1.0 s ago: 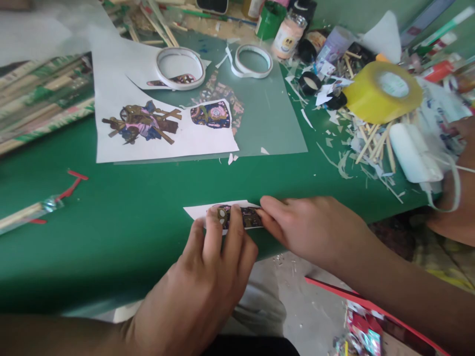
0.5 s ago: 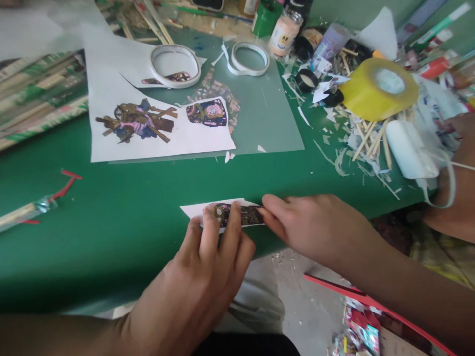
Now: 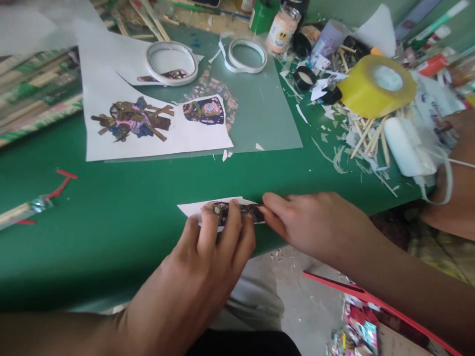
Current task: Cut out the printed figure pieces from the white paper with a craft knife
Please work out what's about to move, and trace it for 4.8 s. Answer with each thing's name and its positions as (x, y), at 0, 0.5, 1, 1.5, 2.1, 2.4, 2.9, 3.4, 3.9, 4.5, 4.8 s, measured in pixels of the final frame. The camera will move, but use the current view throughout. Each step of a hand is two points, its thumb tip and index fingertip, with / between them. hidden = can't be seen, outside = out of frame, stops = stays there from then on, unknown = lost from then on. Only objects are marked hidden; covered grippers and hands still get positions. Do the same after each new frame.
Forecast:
small printed paper figure piece: (223, 212) (224, 211) (224, 211) (225, 211) (231, 214) (229, 217) (228, 213) (228, 212) (229, 212) (230, 213) (236, 210)
craft knife: (260, 205) (266, 205) (271, 206) (284, 207) (267, 201) (250, 194) (239, 202) (240, 202) (243, 202) (249, 204) (248, 204)
left hand: (226, 255)/(245, 219) (228, 257)/(247, 217) (227, 256)/(248, 215) (235, 257)/(245, 220) (242, 263)/(233, 237) (224, 265)/(238, 227) (227, 272)/(242, 227) (229, 267)/(242, 225) (231, 265)/(243, 223) (230, 264)/(244, 221) (228, 257)/(242, 217)
right hand: (264, 208)/(279, 217) (269, 208)/(285, 218) (279, 210)/(292, 220) (285, 212)/(297, 226) (254, 205)/(260, 204) (253, 200)/(267, 213) (245, 205)/(261, 214) (245, 206)/(261, 216) (248, 208)/(264, 217) (253, 208)/(269, 218) (254, 208)/(269, 218)

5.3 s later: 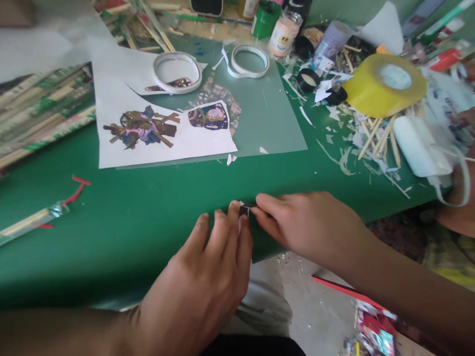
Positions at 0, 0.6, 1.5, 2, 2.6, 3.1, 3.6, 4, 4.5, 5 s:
small printed paper figure piece: (243, 213) (243, 213) (243, 217) (243, 216) (232, 232) (204, 343) outside outside (179, 322) (176, 253)
craft knife: (252, 206) (251, 205) (255, 207) (263, 209) (291, 214) (268, 311) outside (294, 326) (246, 268) (220, 232)
left hand: (236, 260)/(249, 219) (235, 259)/(248, 219) (234, 261)/(248, 219) (234, 261)/(248, 218) (226, 263)/(243, 247) outside outside outside outside (159, 285)/(168, 267)
right hand: (257, 212)/(274, 220) (255, 210)/(270, 219) (261, 213)/(276, 223) (268, 215)/(282, 227) (271, 217)/(285, 235) (235, 346)/(245, 350) outside outside (227, 283)/(238, 283) (225, 238)/(245, 246)

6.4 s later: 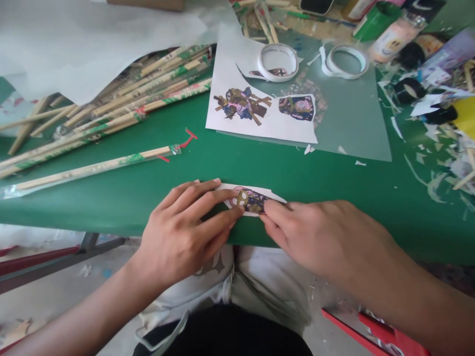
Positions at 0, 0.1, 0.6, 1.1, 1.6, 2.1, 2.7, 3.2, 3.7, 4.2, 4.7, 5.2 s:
small printed paper figure piece: (243, 200) (245, 200) (248, 200) (251, 199) (253, 199) (255, 199) (256, 200) (260, 201) (257, 204) (276, 192) (296, 214) (278, 199)
craft knife: (273, 210) (273, 210) (273, 212) (281, 214) (289, 216) (296, 217) (324, 214) (305, 210) (289, 210) (354, 208) (354, 216) (291, 176)
left hand: (227, 221)/(241, 213) (227, 220)/(242, 212) (227, 219)/(241, 211) (227, 218)/(247, 208) (226, 217)/(246, 207) (227, 217)/(247, 207) (235, 222)/(244, 203) (243, 203)/(249, 184) (251, 209)/(250, 193) (288, 203)/(270, 202) (324, 214)/(292, 210) (251, 225)/(274, 220)
right hand: (275, 216)/(283, 227) (277, 217)/(284, 226) (284, 217)/(292, 227) (297, 218)/(305, 230) (309, 220)/(316, 234) (321, 221)/(326, 234) (330, 221)/(353, 238) (291, 214)/(293, 207) (276, 216)/(280, 210) (310, 215)/(299, 211) (321, 220)/(312, 236) (279, 186)/(304, 202)

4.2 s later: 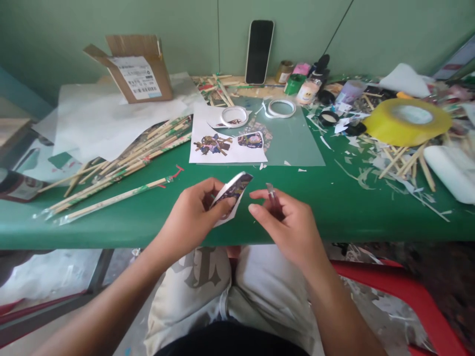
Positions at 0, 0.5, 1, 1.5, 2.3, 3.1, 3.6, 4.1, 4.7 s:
small printed paper figure piece: (230, 197) (236, 205) (236, 202) (237, 206) stops
craft knife: (274, 199) (265, 201) (245, 187) (250, 196) (252, 199) (253, 201) (257, 203) stops
left hand: (236, 202)/(230, 204) (244, 201)/(237, 205) (221, 222)/(233, 215) (235, 228)/(237, 207) (236, 225)/(238, 202) stops
right hand: (248, 206)/(249, 207) (246, 205)/(250, 219) (239, 194)/(255, 202) (251, 196)/(265, 208) (253, 201)/(266, 211) (263, 207)/(268, 211) (267, 208)/(273, 212) (271, 207)/(277, 216) (266, 209)/(273, 222)

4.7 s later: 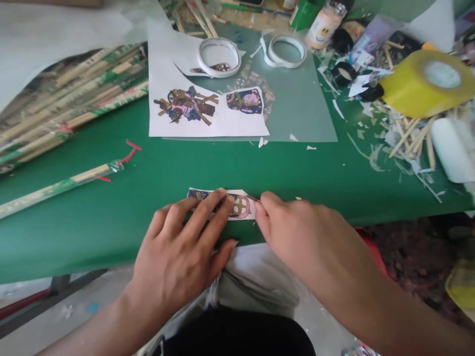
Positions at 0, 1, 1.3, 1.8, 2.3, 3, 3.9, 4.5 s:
small printed paper figure piece: (229, 205) (239, 211) (241, 211) (243, 210) (252, 219) (256, 219) (260, 226) (263, 230)
craft knife: (255, 199) (256, 197) (258, 198) (259, 203) (259, 198) (264, 202) (269, 204) (272, 204)
left hand: (228, 234)/(230, 201) (238, 237)/(247, 215) (239, 236)/(246, 213) (239, 235)/(245, 213) (260, 248)/(261, 219) (245, 234)/(256, 211) (253, 244)/(259, 216) (244, 243)/(263, 215)
right hand: (266, 207)/(275, 222) (266, 203)/(278, 212) (272, 206)/(279, 215) (275, 213)/(276, 223) (269, 203)/(281, 209) (273, 208)/(284, 218) (282, 209)/(291, 219) (289, 211)/(295, 221)

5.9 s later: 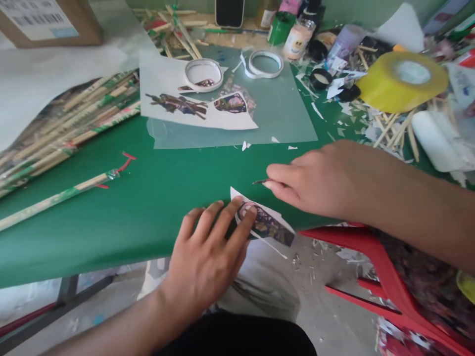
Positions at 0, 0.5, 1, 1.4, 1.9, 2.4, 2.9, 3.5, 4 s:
craft knife: hidden (260, 195) (261, 195) (260, 197) (261, 197) (264, 198) (265, 199) (267, 201) (269, 202)

